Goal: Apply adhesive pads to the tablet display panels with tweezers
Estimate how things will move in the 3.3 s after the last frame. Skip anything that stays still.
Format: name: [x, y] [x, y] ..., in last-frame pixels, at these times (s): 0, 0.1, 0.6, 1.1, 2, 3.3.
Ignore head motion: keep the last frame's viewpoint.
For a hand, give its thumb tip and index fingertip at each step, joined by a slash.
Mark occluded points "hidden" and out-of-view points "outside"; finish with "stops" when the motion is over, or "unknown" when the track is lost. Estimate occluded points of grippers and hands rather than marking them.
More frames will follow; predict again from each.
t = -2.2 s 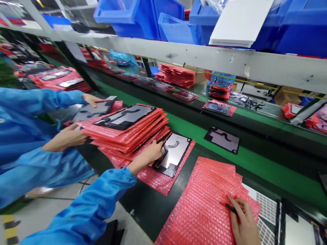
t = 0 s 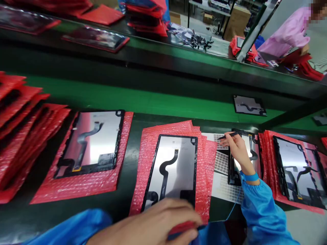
black tweezers: [228, 136] [226, 132] [226, 129] [230, 126] [208, 152] [236, 185]
left hand: [195, 237]/[209, 235] [215, 199]/[222, 192] [213, 172]/[214, 151] [217, 182]/[215, 162] [189, 182]/[193, 167] [205, 220]/[208, 191]
right hand: [227, 134]/[225, 135] [224, 130]/[223, 132] [222, 129]/[221, 131] [227, 126]/[226, 128] [205, 152]/[203, 154] [228, 185]/[226, 185]

